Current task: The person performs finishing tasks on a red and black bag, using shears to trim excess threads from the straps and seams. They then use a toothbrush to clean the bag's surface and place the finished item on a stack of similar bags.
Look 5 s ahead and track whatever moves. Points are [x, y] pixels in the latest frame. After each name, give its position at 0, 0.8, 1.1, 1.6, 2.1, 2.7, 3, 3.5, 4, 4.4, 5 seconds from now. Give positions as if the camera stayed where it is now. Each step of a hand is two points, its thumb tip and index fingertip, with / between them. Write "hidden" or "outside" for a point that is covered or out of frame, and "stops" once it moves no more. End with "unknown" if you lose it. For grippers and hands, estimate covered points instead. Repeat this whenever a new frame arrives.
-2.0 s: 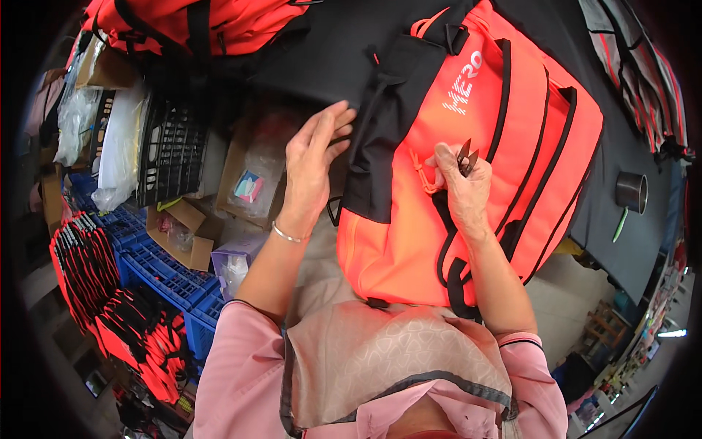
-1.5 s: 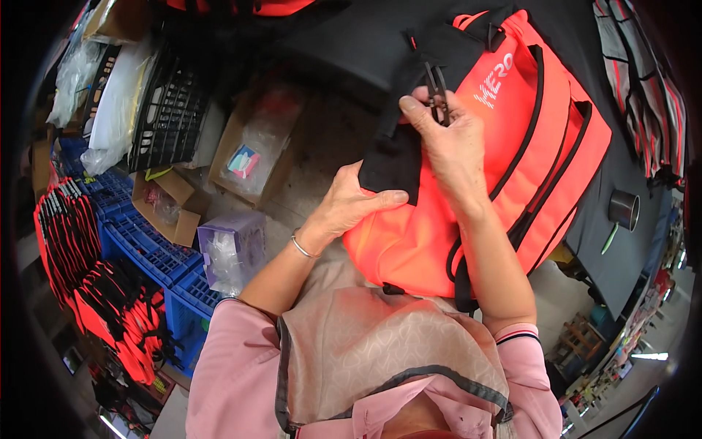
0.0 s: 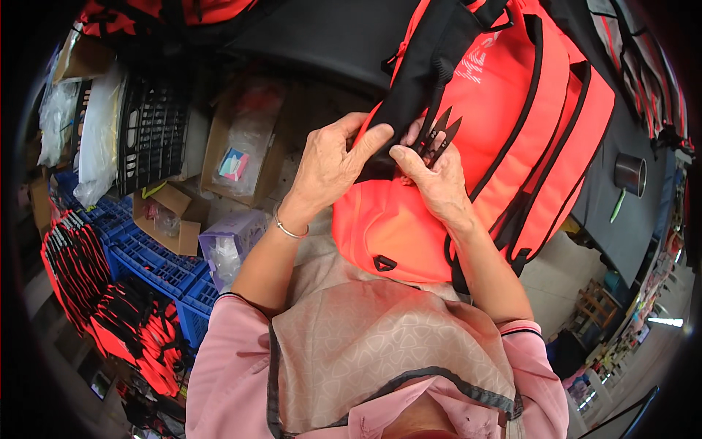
neon red and black HERO backpack: [483, 148] [488, 130] [482, 120] [479, 123] [481, 129] [488, 136] [480, 159] [488, 139] [483, 131] [476, 130] [466, 124]
black thread snips with orange cord: [438, 137] [530, 73] [504, 55] [507, 29] [607, 101] [587, 139] [590, 140] [595, 143] [585, 160] [550, 168] [610, 145]
left hand: [381, 128]/[373, 128] [404, 24]/outside [410, 36]/[390, 9] [405, 34]/[392, 9] [401, 25]/[392, 2] [428, 12]/outside [495, 89]/[561, 119] [485, 89]/[542, 102] [505, 46]/[537, 35] [510, 42]/[519, 40] [522, 121]/[546, 79]
right hand: [390, 152]/[406, 148] [506, 63]/[511, 63] [474, 42]/[487, 45] [482, 31]/[480, 42] [596, 82]/[585, 81] [571, 127]/[583, 122] [577, 122]/[582, 117] [584, 123]/[570, 130] [566, 149]/[562, 159] [533, 161]/[534, 158] [604, 152]/[610, 147]

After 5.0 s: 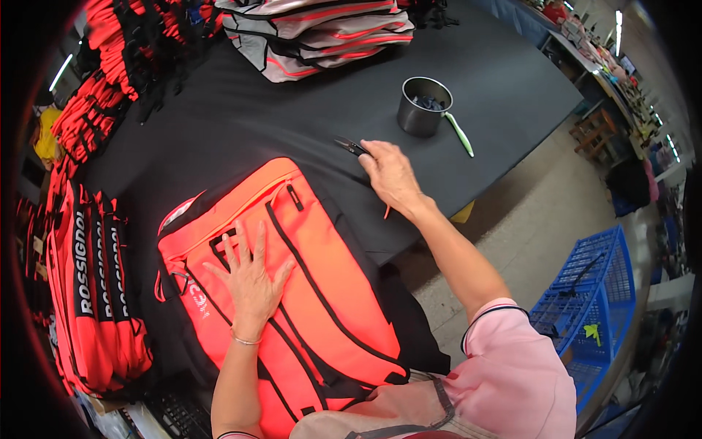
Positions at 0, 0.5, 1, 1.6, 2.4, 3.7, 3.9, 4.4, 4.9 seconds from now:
green and white toothbrush: [458, 133] [458, 123] [436, 84] [444, 100] [411, 112] [251, 212] [258, 208] [282, 189] [213, 228]
left hand: [288, 265]/[257, 226] [297, 274]/[269, 237] unknown
right hand: [366, 157]/[368, 140] [466, 130]/[467, 125] [455, 84]/[458, 82] [457, 93]/[458, 90] [442, 124]/[429, 109] [272, 195]/[281, 185] [279, 189]/[286, 181] [304, 171]/[311, 163] [234, 211]/[240, 204]

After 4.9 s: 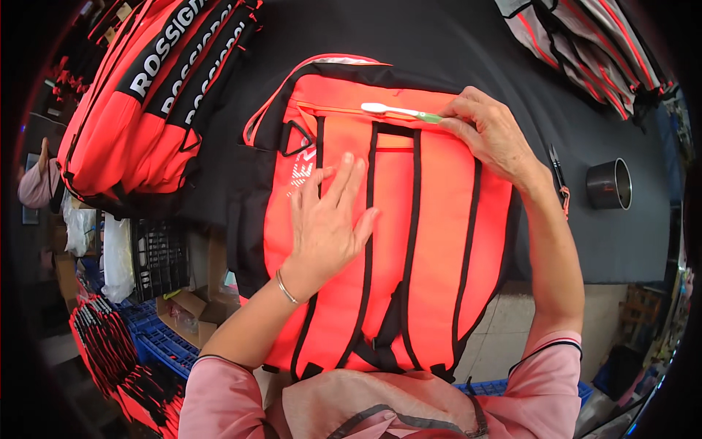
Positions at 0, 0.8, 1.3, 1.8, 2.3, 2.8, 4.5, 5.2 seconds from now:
green and white toothbrush: [415, 114] [365, 108] [379, 113] [392, 116] [411, 122] [360, 114] [584, 214] [584, 232]
left hand: [373, 210]/[357, 155] [372, 220]/[365, 176] [372, 223]/[365, 176] [371, 223]/[364, 179] [370, 225]/[365, 181] [372, 224]/[368, 180] [351, 207]/[352, 174] [275, 230]/[238, 205]
right hand: [448, 120]/[452, 117] [389, 110]/[400, 105] [398, 113]/[412, 108] [422, 119]/[436, 114] [435, 124]/[445, 117] [391, 114]/[403, 108] [588, 238]/[593, 234] [487, 275]/[484, 266]

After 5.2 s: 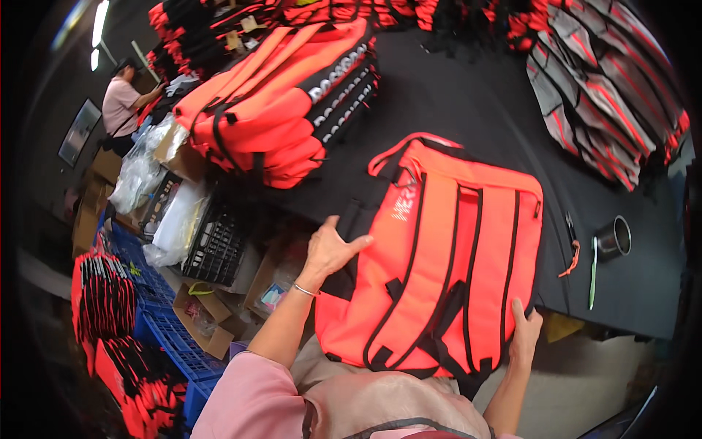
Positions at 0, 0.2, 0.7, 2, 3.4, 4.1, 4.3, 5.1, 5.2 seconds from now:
neon red and black HERO backpack: [441, 263] [448, 289] [395, 165] [463, 244] [259, 85] [277, 80] [274, 70] stops
inside-out white bag with black trim: [636, 55] [636, 55] [636, 55] [636, 55] [636, 55] [636, 55] [636, 55] [661, 83] [661, 82]
left hand: [369, 242]/[337, 219] [375, 258]/[363, 234] [189, 208]/[166, 181] [356, 276]/[348, 255] [159, 89]/[175, 86] [184, 122]/[175, 114] [170, 166]/[164, 158] [284, 297]/[285, 294] [284, 300]/[285, 298]
right hand: [518, 301]/[515, 299] [538, 315]/[542, 299] [613, 258]/[617, 206] [549, 270]/[557, 259] [322, 39]/[330, 29] [324, 63]/[343, 47] [448, 56]/[450, 56] [628, 35]/[634, 33] [629, 37]/[634, 38]

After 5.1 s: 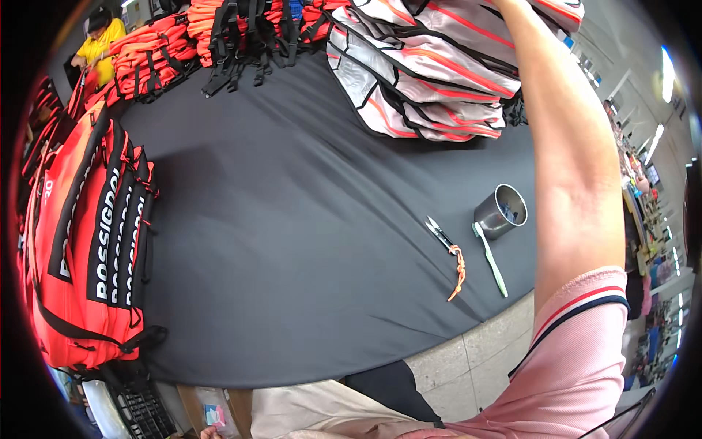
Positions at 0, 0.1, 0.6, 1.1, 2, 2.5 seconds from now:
inside-out white bag with black trim: [526, 11] [527, 10] hidden hidden [259, 265] [273, 248]
left hand: [215, 431]/[213, 427] [217, 433]/[216, 429] [222, 422]/[219, 416] [151, 286]/[223, 263] [320, 405]/[322, 384] [329, 364]/[314, 323]

